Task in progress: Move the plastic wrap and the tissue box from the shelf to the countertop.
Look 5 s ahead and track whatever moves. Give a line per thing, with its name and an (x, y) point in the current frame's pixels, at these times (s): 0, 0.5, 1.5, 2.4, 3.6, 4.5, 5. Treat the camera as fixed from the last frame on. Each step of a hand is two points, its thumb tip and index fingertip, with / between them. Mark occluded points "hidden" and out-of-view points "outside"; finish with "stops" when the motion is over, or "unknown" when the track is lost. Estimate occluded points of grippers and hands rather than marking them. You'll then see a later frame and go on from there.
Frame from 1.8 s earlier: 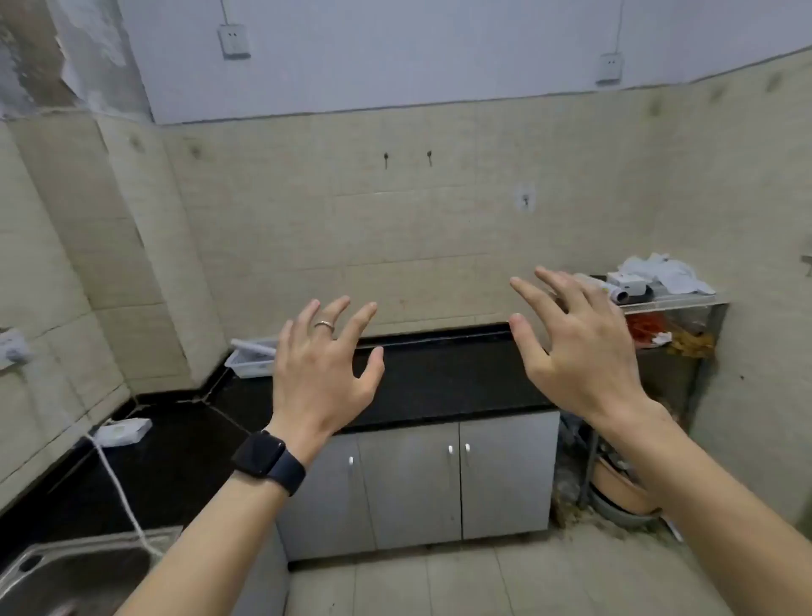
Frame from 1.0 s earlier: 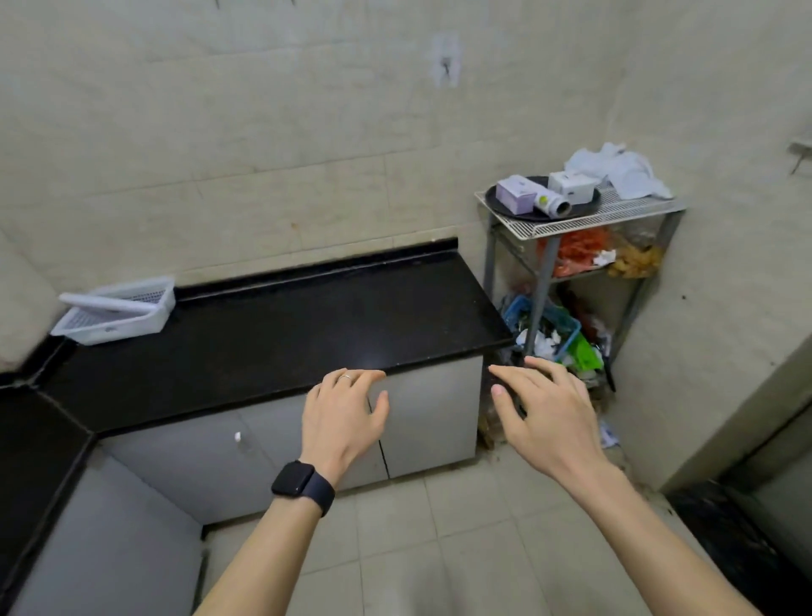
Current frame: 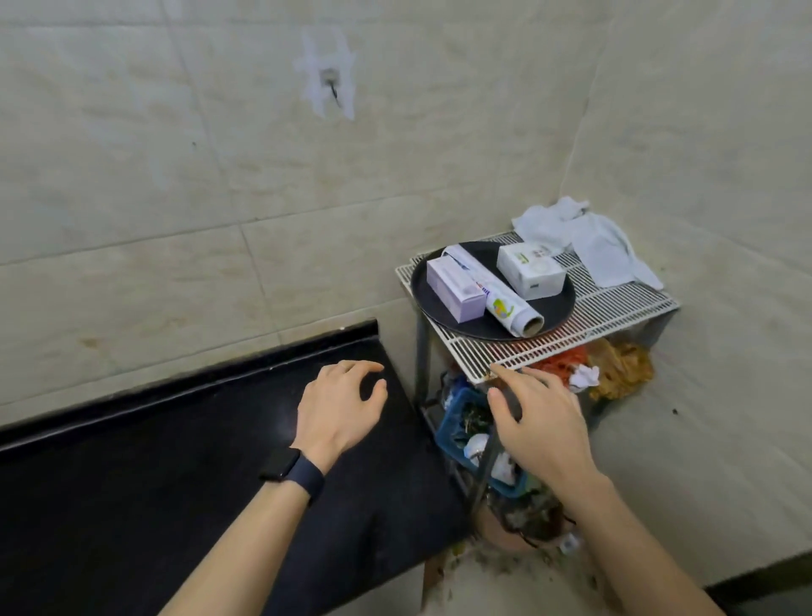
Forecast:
light purple cardboard box: (454, 288) (454, 288) (441, 261) (155, 509) (182, 489) stops
printed plastic wrap package: (492, 291) (481, 272) (487, 268) (208, 490) (214, 476) stops
white rectangular tissue box: (530, 269) (530, 269) (530, 269) (530, 269) (530, 269) (528, 266) (455, 268)
left hand: (381, 381)/(381, 367) (449, 280)/(435, 274) (446, 265)/(436, 246) (185, 533)/(168, 501) (294, 403)/(286, 381) (487, 316)/(478, 296) (387, 332)/(380, 313)
right hand: (496, 392)/(496, 369) (496, 289)/(521, 279) (498, 285)/(499, 281) (222, 525)/(229, 510) (345, 390)/(337, 380) (517, 289)/(545, 261) (455, 285)/(478, 252)

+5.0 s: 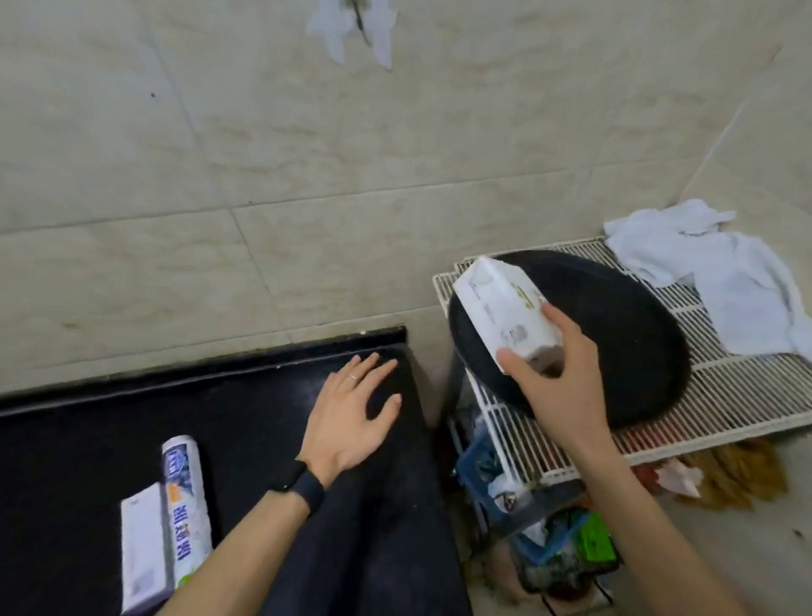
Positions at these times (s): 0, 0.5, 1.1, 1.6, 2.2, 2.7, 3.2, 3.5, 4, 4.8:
light purple cardboard box: (145, 546) (145, 546) (128, 533) (106, 560) outside outside outside outside outside outside
printed plastic wrap package: (185, 511) (185, 511) (185, 511) (185, 511) (192, 507) outside outside outside outside outside
white rectangular tissue box: (507, 314) (277, 524) (289, 494) stops
left hand: (396, 394)/(392, 358) (159, 574)/(140, 532) (157, 569)/(136, 526) (120, 602)/(78, 559) outside outside outside outside outside outside
right hand: (503, 353)/(548, 302) (254, 584)/(275, 506) (251, 562)/(279, 493) (169, 568)/(207, 512) (177, 602)/(214, 530) outside outside outside outside outside

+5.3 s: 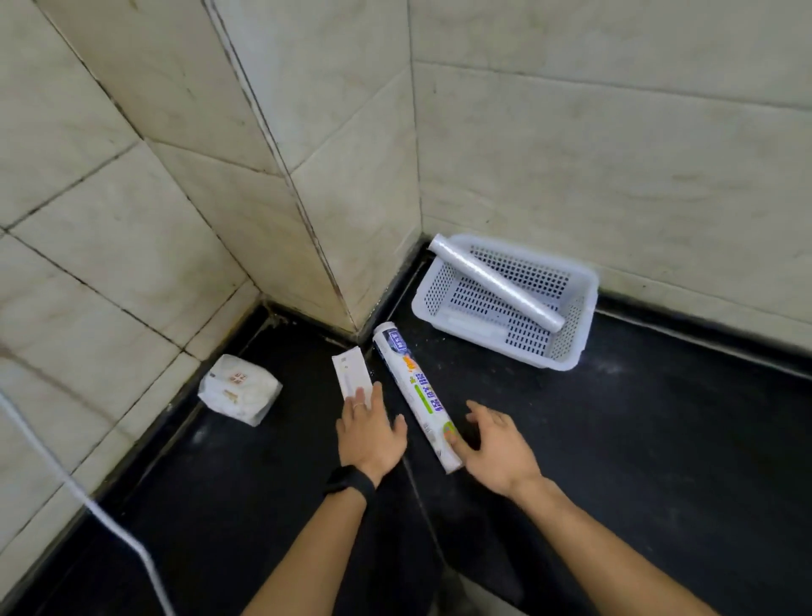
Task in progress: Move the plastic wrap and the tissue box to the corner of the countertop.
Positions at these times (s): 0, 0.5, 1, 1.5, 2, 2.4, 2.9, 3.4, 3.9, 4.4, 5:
white rectangular tissue box: outside outside outside outside outside outside outside outside (442, 530) (328, 448) (301, 429)
left hand: (399, 412)/(374, 381) (787, 603)/(749, 529) outside outside outside outside outside outside outside (307, 538)/(290, 515) (309, 512)/(278, 485)
right hand: (450, 431)/(470, 399) outside outside outside outside outside outside outside outside/(481, 506) (331, 488)/(337, 424) (303, 478)/(297, 415)

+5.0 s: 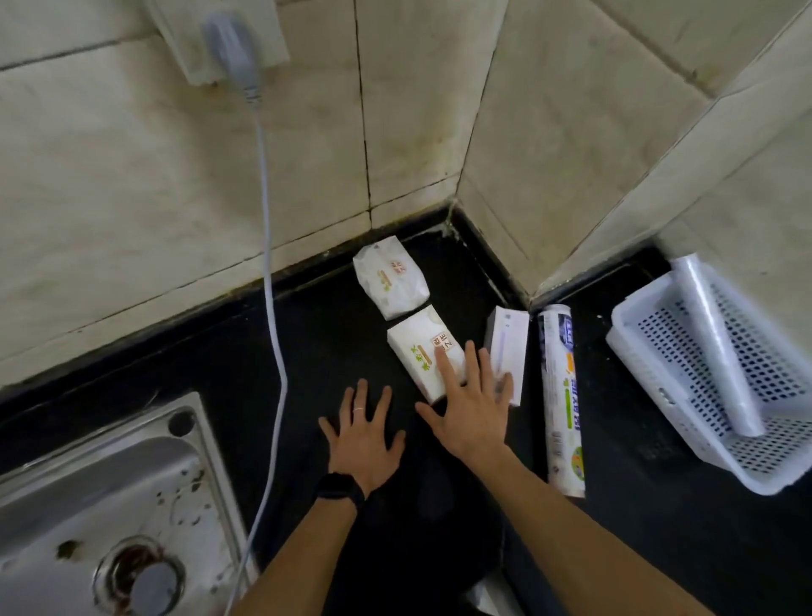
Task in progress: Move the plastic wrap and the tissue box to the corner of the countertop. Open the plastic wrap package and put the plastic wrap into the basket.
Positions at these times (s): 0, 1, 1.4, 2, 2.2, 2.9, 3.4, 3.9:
light purple cardboard box: (507, 349) (509, 347) (638, 479) outside outside outside outside outside
left hand: (402, 431)/(384, 387) (527, 381)/(497, 335) (654, 537)/(632, 443) outside outside outside outside outside
right hand: (419, 402)/(445, 343) (634, 570)/(661, 537) (687, 572)/(676, 543) outside outside outside outside outside

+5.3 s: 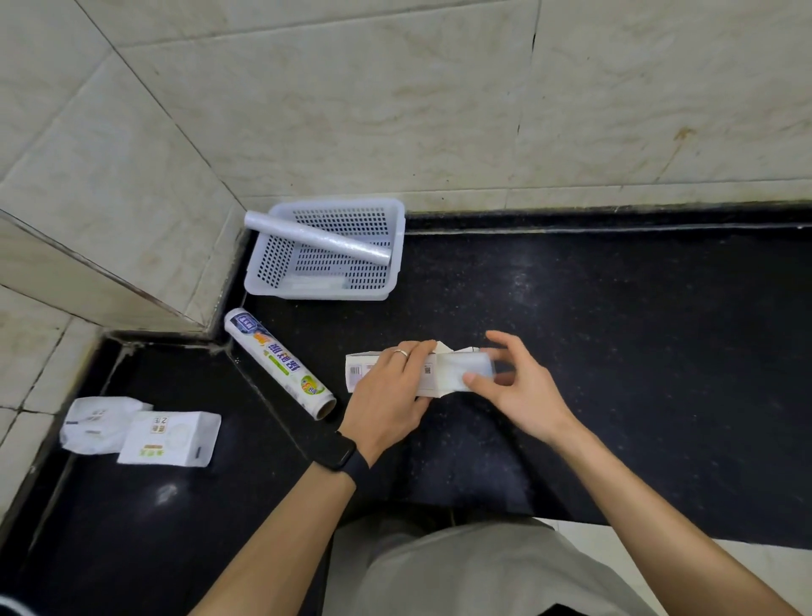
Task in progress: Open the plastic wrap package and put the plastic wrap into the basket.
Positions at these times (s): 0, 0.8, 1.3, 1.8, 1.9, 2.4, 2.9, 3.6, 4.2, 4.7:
light purple cardboard box: (396, 371) (400, 369) (407, 363) (415, 357) stops
small clear plastic packet: (463, 371) (546, 353) (445, 341) (364, 330) (351, 313) (352, 260) (364, 260) (357, 291) (346, 288) (353, 283)
left hand: (429, 391)/(431, 337) (453, 403)/(443, 338) (410, 319)/(407, 310) (323, 324)/(320, 316) (320, 314)/(320, 307) (282, 253)/(286, 259) (298, 282)/(319, 275) (319, 273)/(330, 273) (314, 263)/(319, 255) (282, 340)/(253, 362)
right hand: (466, 376)/(481, 335) (584, 362)/(589, 343) (478, 337)/(470, 326) (373, 334)/(379, 279) (364, 337)/(347, 296) (357, 252)/(355, 239) (366, 249)/(362, 245) (356, 276)/(353, 265) (342, 275)/(346, 276) (350, 324)/(347, 281)

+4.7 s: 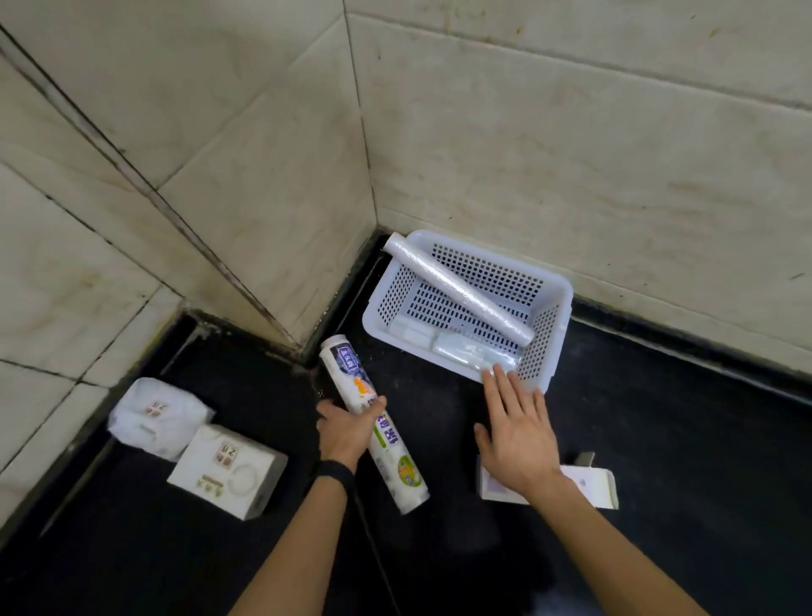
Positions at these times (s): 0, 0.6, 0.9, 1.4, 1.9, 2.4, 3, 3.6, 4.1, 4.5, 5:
printed plastic wrap package: (376, 424) (413, 453) (469, 453) (530, 473) (551, 522) (456, 459) (502, 431) (459, 410) stops
thick white plastic wrap roll: hidden hidden hidden hidden (662, 527) (660, 520) (718, 510) (559, 434) (433, 307) (443, 288) (464, 289)
left hand: (386, 402)/(340, 407) (404, 433)/(400, 422) (474, 448)/(448, 427) (554, 488)/(522, 454) (518, 547)/(527, 479) (437, 504)/(448, 451) (483, 469)/(482, 408) (465, 380)/(453, 359) (360, 261)/(349, 251) (385, 250)/(386, 251) (412, 244)/(411, 241)
right hand: (478, 421)/(491, 368) (517, 533)/(515, 505) (593, 595)/(575, 551) (647, 595)/(624, 580) (727, 558)/(686, 492) outside/(765, 531) outside (706, 480)/(658, 492) (539, 337)/(559, 327) (526, 339)/(567, 325) (530, 337)/(564, 321)

